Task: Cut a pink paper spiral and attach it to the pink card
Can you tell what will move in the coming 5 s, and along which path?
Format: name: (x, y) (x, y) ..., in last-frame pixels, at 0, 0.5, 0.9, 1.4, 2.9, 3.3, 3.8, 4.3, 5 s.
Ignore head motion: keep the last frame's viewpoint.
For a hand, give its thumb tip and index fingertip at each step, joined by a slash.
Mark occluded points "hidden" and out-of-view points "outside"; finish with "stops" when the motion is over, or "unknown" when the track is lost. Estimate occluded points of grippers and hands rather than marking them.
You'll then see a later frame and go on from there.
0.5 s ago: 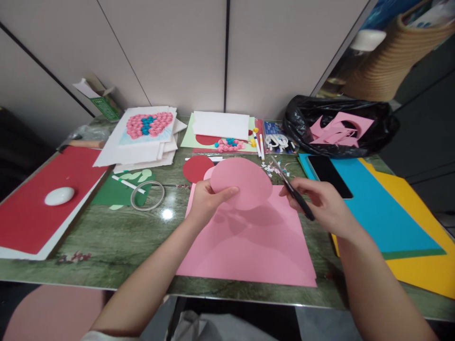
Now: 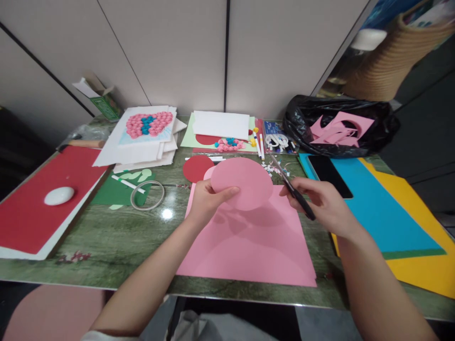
large pink paper circle: (242, 184) (242, 182) (241, 181) (238, 180) (237, 178) (237, 178) (236, 177) (230, 172) (229, 172)
black-handled scissors: (291, 188) (291, 189) (289, 188) (285, 194) (283, 193) (282, 192) (287, 181) (292, 178) (297, 180)
left hand: (236, 190)/(233, 189) (236, 189)/(232, 189) (235, 188)/(232, 186) (232, 186)/(230, 186) (233, 185)/(229, 185) (233, 185)/(229, 185) (232, 183)/(229, 184) (227, 179)/(225, 176) (227, 179)/(224, 175)
right hand: (285, 200)/(290, 203) (284, 200)/(291, 204) (281, 200)/(284, 201) (281, 201)/(280, 204) (278, 199)/(287, 208) (278, 197)/(287, 209) (285, 191)/(291, 202) (293, 182)/(302, 187) (297, 183)/(305, 189)

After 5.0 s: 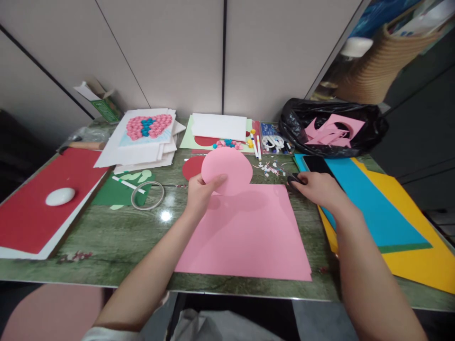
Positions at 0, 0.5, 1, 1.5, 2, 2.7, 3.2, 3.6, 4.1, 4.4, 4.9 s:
large pink paper circle: (227, 171) (227, 172) (227, 171) (226, 172) (226, 172) (237, 182) (258, 173) (258, 173) (257, 175) (253, 178) (250, 188)
black-handled scissors: (292, 179) (292, 180) (289, 183) (283, 174) (288, 178) hidden hidden hidden hidden (314, 192) (314, 192)
left hand: (225, 178)/(222, 174) (225, 178)/(222, 175) (225, 178)/(222, 176) (224, 178)/(222, 175) (226, 178)/(223, 178) (235, 187)/(233, 186) (237, 226)/(230, 211) (229, 227)/(227, 219) (230, 234)/(231, 220) (228, 232)/(230, 223) (243, 206)/(237, 208)
right hand: (292, 182)/(300, 188) (290, 186)/(300, 187) (284, 184)/(287, 197) (288, 169)/(275, 186) (289, 187)/(295, 193) (277, 179)/(276, 180) (272, 177)/(274, 181) (272, 177)/(275, 181) (271, 179)/(274, 185) (269, 182)/(273, 188) (266, 186)/(269, 193)

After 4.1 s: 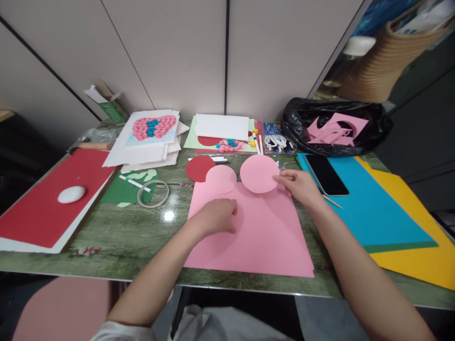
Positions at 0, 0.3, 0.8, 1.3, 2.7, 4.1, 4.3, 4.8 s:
large pink paper circle: (259, 173) (256, 177) (253, 186) (251, 190) (249, 186) (222, 180) (223, 181) (236, 170)
black-handled scissors: hidden (315, 188) (315, 188) (315, 188) (315, 188) (315, 188) (315, 188) (303, 188)
small pink paper circle: (221, 179) (221, 179) (221, 179) (221, 179) (221, 179) (192, 155) (209, 159) (209, 159)
left hand: (233, 230)/(234, 217) (231, 229)/(233, 220) (246, 203)/(241, 205) (239, 185)/(233, 190) (240, 191)/(243, 183) (213, 180)/(213, 170) (215, 177)/(216, 177) (225, 171)/(222, 168)
right hand: (274, 177)/(277, 183) (272, 180)/(276, 186) (269, 184)/(272, 191) (273, 179)/(266, 184) (261, 189)/(254, 180) (216, 156)/(214, 153) (256, 168)/(253, 162) (310, 195)/(312, 191)

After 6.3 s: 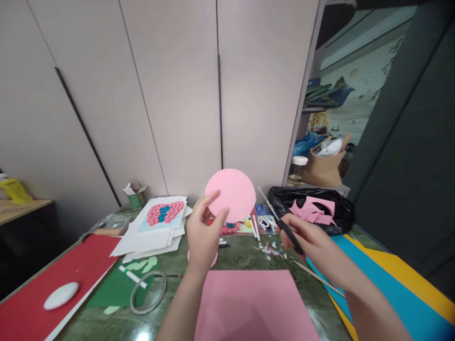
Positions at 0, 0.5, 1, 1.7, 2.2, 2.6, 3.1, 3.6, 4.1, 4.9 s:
large pink paper circle: (230, 195) (238, 201) (238, 201) (233, 196) (237, 198) (237, 198) (236, 198) (236, 198) (240, 204) (240, 203)
black-handled scissors: (282, 224) (285, 226) (282, 224) (274, 223) stops
left hand: (226, 207)/(219, 192) (228, 211)/(224, 193) (226, 211)/(220, 192) (230, 211)/(223, 192) (235, 215)/(226, 192) (234, 216)/(226, 192) (233, 216)/(225, 191) (232, 216)/(225, 192) (234, 219)/(231, 196) (233, 219)/(229, 195)

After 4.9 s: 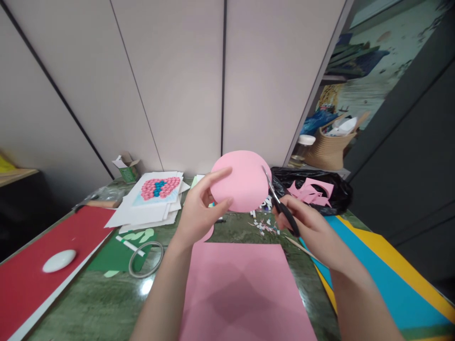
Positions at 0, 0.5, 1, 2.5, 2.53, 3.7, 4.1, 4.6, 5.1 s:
left hand: (233, 198)/(229, 171) (227, 196)/(232, 182) (237, 197)/(233, 172) (231, 197)/(236, 184) (231, 197)/(236, 184) (226, 201)/(235, 184) (224, 198)/(233, 186) (221, 194)/(229, 181) (227, 194)/(227, 174)

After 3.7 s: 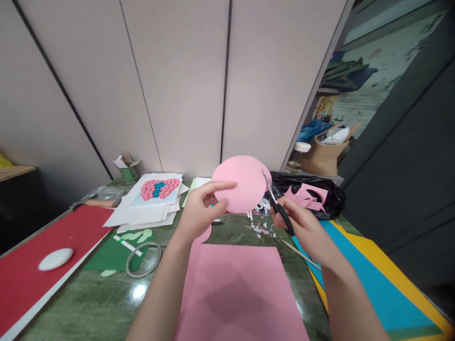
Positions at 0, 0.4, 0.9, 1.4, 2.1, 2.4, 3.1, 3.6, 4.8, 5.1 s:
large pink paper circle: (242, 184) (241, 182) (239, 180) (238, 178) (240, 181) (239, 180) (239, 177) (240, 181) (237, 175) (240, 180)
left hand: (226, 202)/(235, 186) (224, 199)/(233, 188) (221, 195)/(229, 183) (227, 195)/(228, 176) (228, 197)/(230, 179) (225, 196)/(230, 183) (230, 197)/(231, 179) (231, 199)/(233, 180) (230, 194)/(229, 178) (230, 197)/(233, 181)

